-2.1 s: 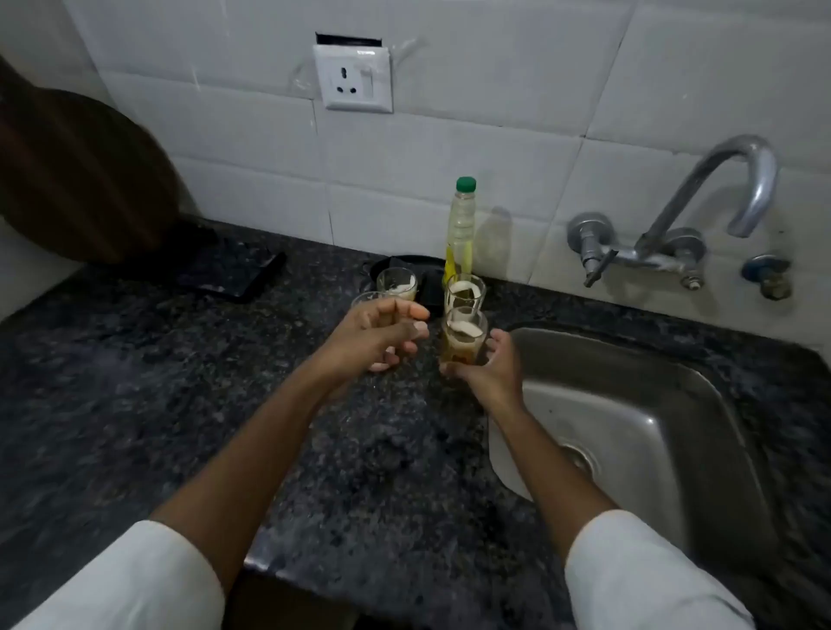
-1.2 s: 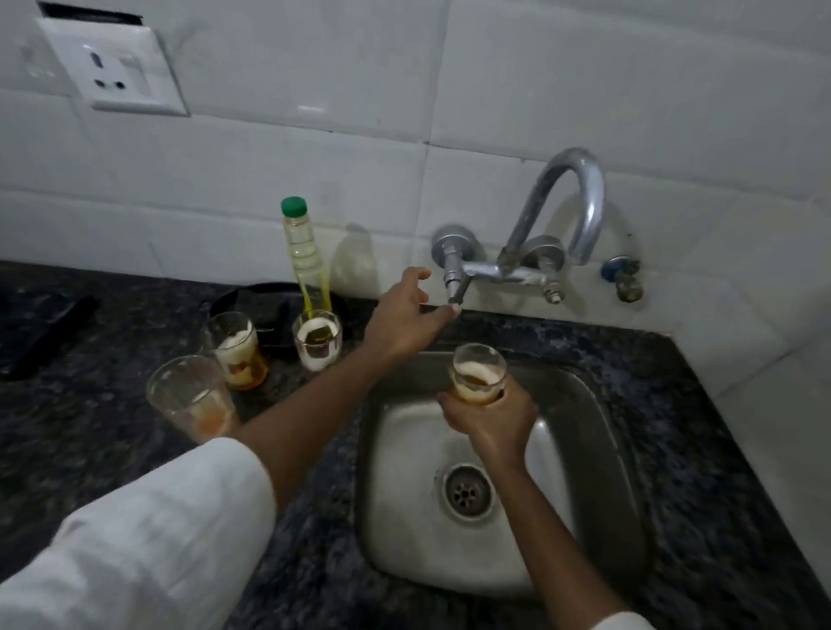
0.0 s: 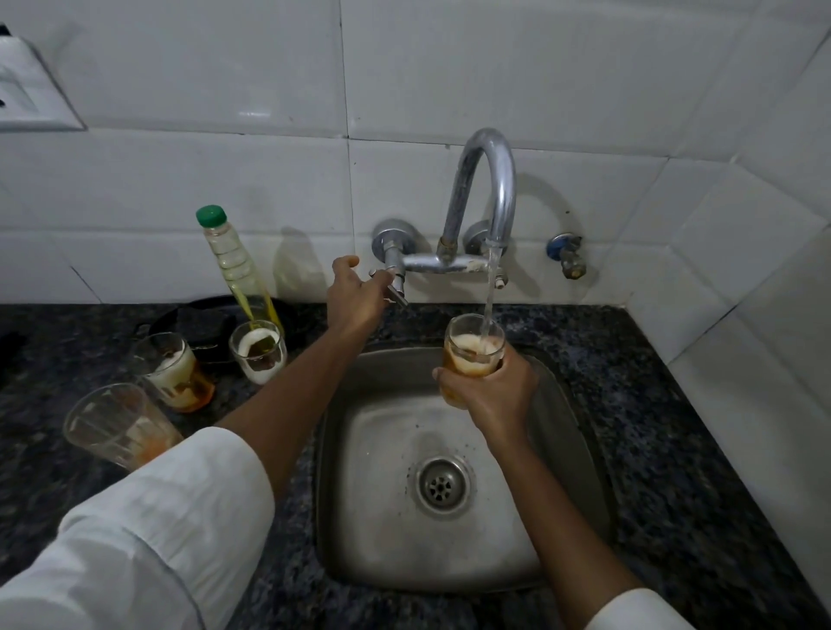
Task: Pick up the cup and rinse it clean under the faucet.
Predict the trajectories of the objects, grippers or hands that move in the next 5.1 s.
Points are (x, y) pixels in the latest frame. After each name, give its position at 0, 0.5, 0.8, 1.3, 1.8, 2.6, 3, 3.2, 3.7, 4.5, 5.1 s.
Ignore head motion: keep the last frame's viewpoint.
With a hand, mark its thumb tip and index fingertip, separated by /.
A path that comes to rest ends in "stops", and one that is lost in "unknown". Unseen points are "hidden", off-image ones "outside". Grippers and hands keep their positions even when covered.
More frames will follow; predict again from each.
small clear glass cup: (473, 356) (464, 354) (465, 359) (462, 379) (459, 385) (469, 386) (455, 385) (455, 384) (451, 382) (462, 360) (461, 366)
left hand: (387, 268)/(356, 257) (435, 355)/(474, 359) (442, 347)/(472, 365) (441, 358)/(471, 382) (451, 357)/(465, 380) (448, 375)/(471, 388) (443, 377)/(475, 384) (471, 386)/(442, 359) (467, 361)/(450, 362) (443, 332)/(470, 358) (460, 341)/(466, 360)
right hand: (434, 370)/(468, 346) (429, 366)/(463, 345) (463, 382)/(457, 357) (450, 395)/(439, 395) (439, 408)/(433, 400) (449, 392)/(435, 397) (453, 382)/(444, 401) (483, 391)/(463, 387) (472, 391)/(459, 383) (448, 379)/(445, 381) (452, 388)/(455, 390)

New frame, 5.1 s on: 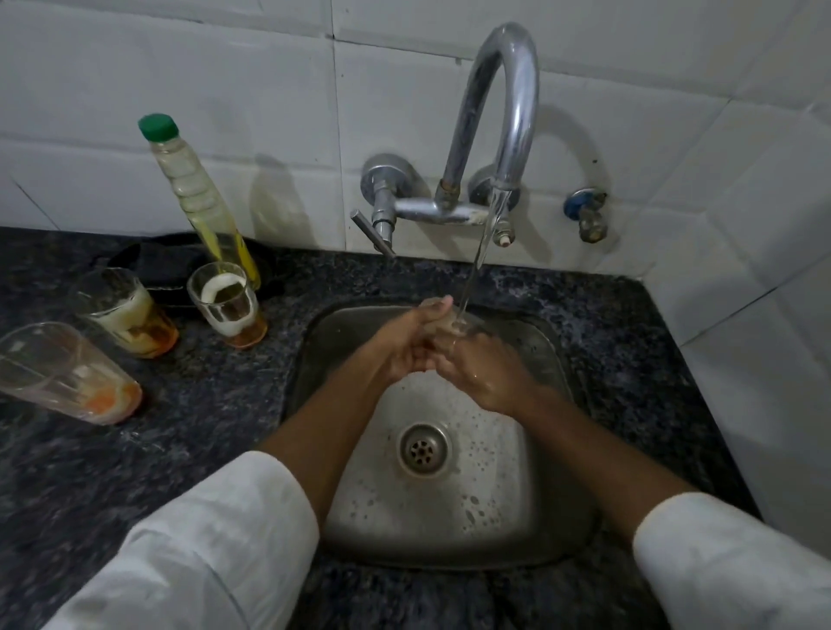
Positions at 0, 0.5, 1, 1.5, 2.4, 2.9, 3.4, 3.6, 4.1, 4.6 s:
small clear glass cup: (452, 331) (440, 310) (431, 316) (443, 325) (460, 325) (456, 318) (454, 329) (461, 330) (460, 334) (383, 348)
left hand: (452, 303)/(458, 325) (424, 297)/(451, 311) (444, 316)/(436, 312) (457, 348)/(423, 307) (475, 361)/(469, 330) (480, 356)/(455, 317) (474, 380)/(475, 328) (473, 378)/(463, 342) (448, 371)/(445, 319) (416, 363)/(395, 314)
right hand: (439, 355)/(443, 358) (428, 318)/(418, 324) (443, 318)/(432, 321) (483, 318)/(473, 329) (454, 293)/(465, 325) (450, 290)/(458, 318) (455, 294)/(457, 322) (457, 297)/(473, 327) (469, 295)/(469, 322) (441, 306)/(429, 310)

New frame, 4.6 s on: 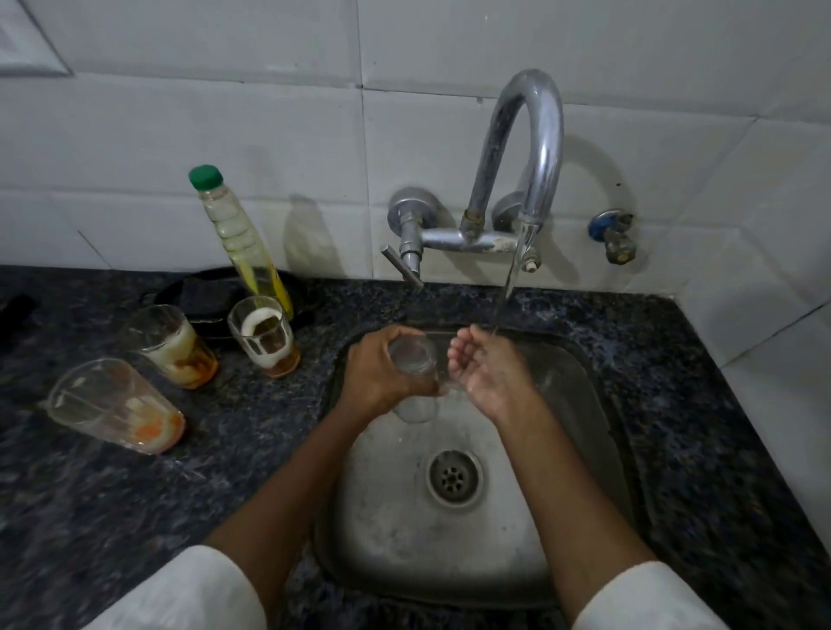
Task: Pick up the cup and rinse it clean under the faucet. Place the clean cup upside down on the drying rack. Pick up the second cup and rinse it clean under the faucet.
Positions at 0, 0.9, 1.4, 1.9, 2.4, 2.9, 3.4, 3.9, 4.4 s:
small clear glass cup: (414, 377) (381, 384) (444, 465) (232, 460) outside outside outside stops
left hand: (447, 391)/(425, 342) (416, 390)/(392, 311) (369, 466)/(379, 443) (77, 496)/(105, 456) outside outside outside outside outside
right hand: (470, 333)/(458, 338) (362, 435)/(370, 391) (410, 507)/(438, 450) (177, 535)/(190, 431) outside outside outside outside (58, 462)/(141, 386)

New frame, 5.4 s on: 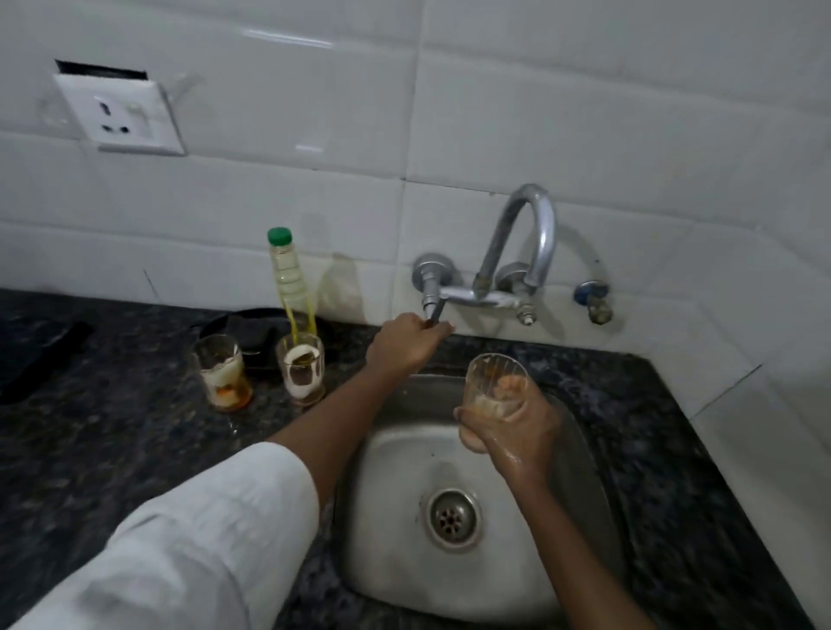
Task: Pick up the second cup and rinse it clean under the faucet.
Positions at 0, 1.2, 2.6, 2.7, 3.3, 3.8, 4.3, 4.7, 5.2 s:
tall ribbed clear glass: (491, 400) (497, 383) (478, 380) (478, 397) (480, 380) (483, 388) (481, 389) (474, 387) (491, 395)
left hand: (455, 320)/(431, 351) (455, 354)/(472, 384) (465, 370)/(480, 379) (470, 367)/(474, 387) (476, 367)/(485, 377) (477, 377)/(473, 380) (476, 370)/(476, 383) (477, 372)/(478, 387) (515, 409)/(489, 356)
right hand: (455, 409)/(495, 388) (469, 384)/(507, 369) (467, 386)/(459, 387) (474, 420)/(461, 395) (473, 389)/(465, 393) (471, 400)/(466, 402) (467, 408)/(461, 399) (469, 406)/(465, 414) (499, 397)/(474, 394)

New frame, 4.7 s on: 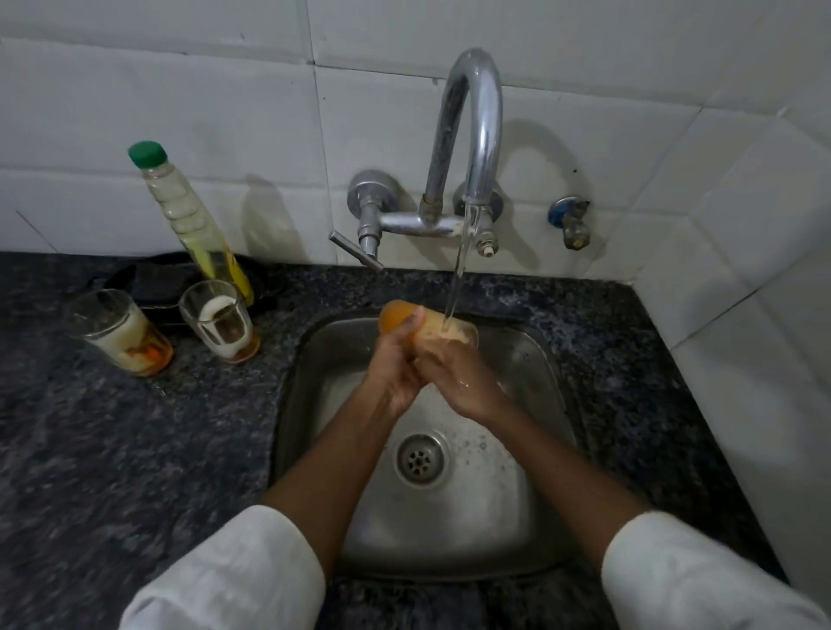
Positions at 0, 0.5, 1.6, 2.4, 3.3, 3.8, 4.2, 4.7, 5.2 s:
tall ribbed clear glass: (430, 331) (448, 339) (430, 338) (430, 324) (436, 330) (430, 334) (442, 340) (444, 327) (445, 318)
left hand: (427, 315)/(433, 331) (469, 357)/(438, 297) (409, 306)/(440, 331) (417, 317)/(436, 327) (424, 315)/(433, 321) (445, 334)/(398, 299) (427, 344)/(424, 323) (457, 368)/(437, 323) (474, 346)/(448, 318)
right hand: (417, 356)/(415, 364) (455, 342)/(427, 340) (407, 359)/(406, 358) (411, 320)/(401, 333) (417, 329)/(404, 332) (452, 343)/(438, 340) (463, 301)/(451, 314) (453, 310)/(451, 334) (447, 297)/(448, 326)

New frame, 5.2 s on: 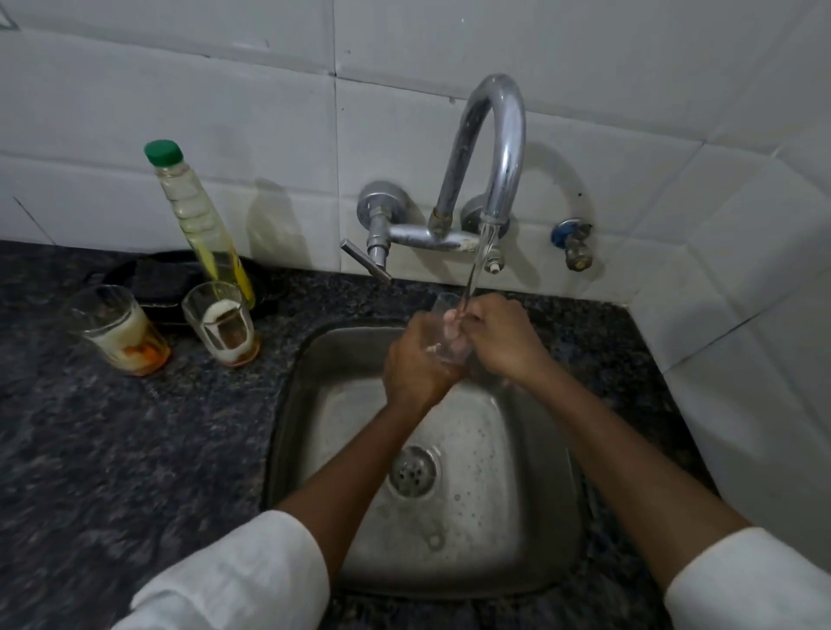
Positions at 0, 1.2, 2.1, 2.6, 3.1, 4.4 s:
tall ribbed clear glass: (451, 331) (451, 341) (449, 347) (449, 354) (413, 344) (367, 440)
left hand: (477, 360)/(452, 332) (476, 383)/(453, 341) (477, 391)/(452, 343) (449, 384)/(443, 327) (438, 374)/(418, 325) (370, 385)/(369, 354)
right hand: (454, 311)/(455, 339) (444, 319)/(451, 346) (447, 319)/(450, 347) (477, 329)/(474, 356) (440, 371)/(437, 374) (336, 463)/(357, 405)

